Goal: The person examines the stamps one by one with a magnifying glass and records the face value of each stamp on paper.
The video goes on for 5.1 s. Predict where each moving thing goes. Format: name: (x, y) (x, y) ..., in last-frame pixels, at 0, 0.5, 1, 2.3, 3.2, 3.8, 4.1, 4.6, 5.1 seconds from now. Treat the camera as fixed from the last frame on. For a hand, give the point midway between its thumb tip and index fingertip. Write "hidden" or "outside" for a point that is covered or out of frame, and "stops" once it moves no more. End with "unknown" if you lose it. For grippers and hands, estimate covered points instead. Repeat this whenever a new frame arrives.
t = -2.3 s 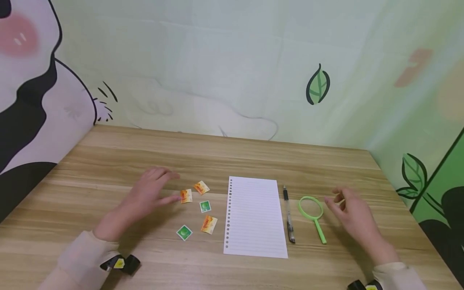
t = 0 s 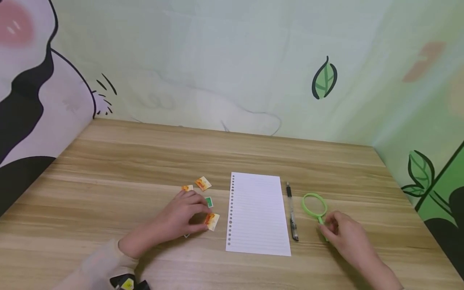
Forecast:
green magnifying glass: (317, 213) (317, 213) (317, 212) (320, 205) (314, 190) (291, 191) (278, 194) (259, 202) (241, 215)
right hand: (312, 219) (311, 222) (312, 222) (319, 215) (315, 202) (296, 200) (285, 201) (267, 204) (252, 216)

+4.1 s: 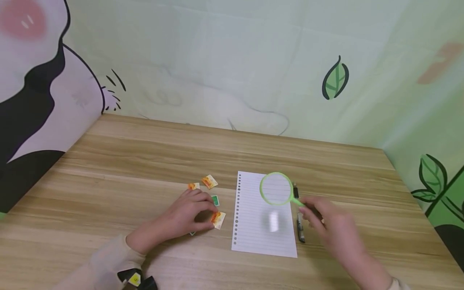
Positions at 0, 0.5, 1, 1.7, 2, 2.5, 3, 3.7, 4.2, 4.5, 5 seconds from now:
green magnifying glass: (285, 195) (267, 202) (248, 215) (236, 228) (234, 230) (233, 233) (233, 233) (236, 228) (245, 218) (256, 209) (279, 191)
right hand: (292, 202) (275, 205) (259, 216) (248, 226) (246, 227) (244, 230) (245, 230) (247, 226) (256, 218) (265, 211) (284, 200)

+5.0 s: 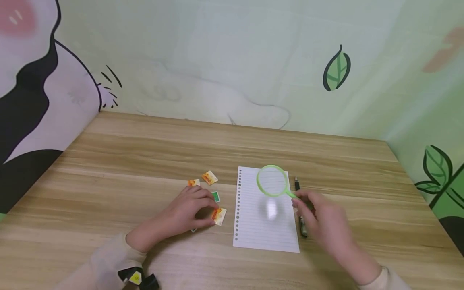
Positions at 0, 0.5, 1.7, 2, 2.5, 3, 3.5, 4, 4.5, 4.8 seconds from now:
green magnifying glass: (280, 187) (307, 180) (324, 197) (323, 197) (321, 199) (321, 200) (322, 200) (323, 196) stops
right hand: (286, 196) (305, 192) (321, 201) (320, 203) (319, 207) (316, 207) (316, 207) (321, 195) (314, 186) (303, 184)

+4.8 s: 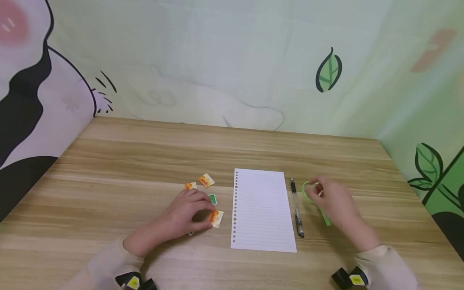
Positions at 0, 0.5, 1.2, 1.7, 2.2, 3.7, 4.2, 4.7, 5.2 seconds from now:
clear pen with black grip: (297, 208) (297, 208) (297, 208) (297, 208) (297, 208) (301, 207) (305, 200) (299, 204) (292, 200)
left hand: (213, 213) (213, 213) (211, 212) (214, 208) (223, 204) (235, 211) unknown
right hand: (299, 184) (289, 189) (288, 190) (288, 190) (287, 190) (292, 190) (289, 184) (289, 186) (285, 187)

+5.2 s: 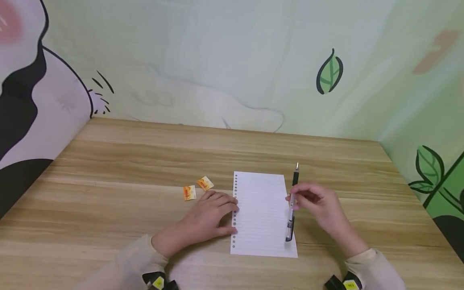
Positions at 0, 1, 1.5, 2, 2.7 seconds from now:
clear pen with black grip: (292, 204) (331, 198) (340, 201) (332, 188) (293, 181)
right hand: (285, 190) (299, 174) (300, 175) (283, 171) (253, 172)

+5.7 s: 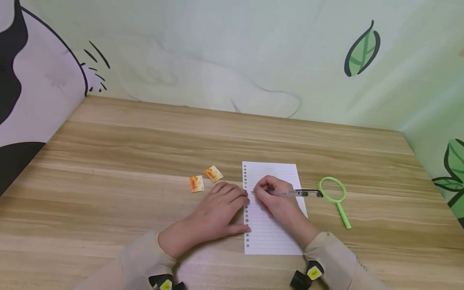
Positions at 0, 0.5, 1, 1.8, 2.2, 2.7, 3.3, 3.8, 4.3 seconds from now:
left hand: (245, 210) (245, 210) (245, 210) (245, 210) (245, 210) (245, 210) (244, 203) (243, 199) (242, 200)

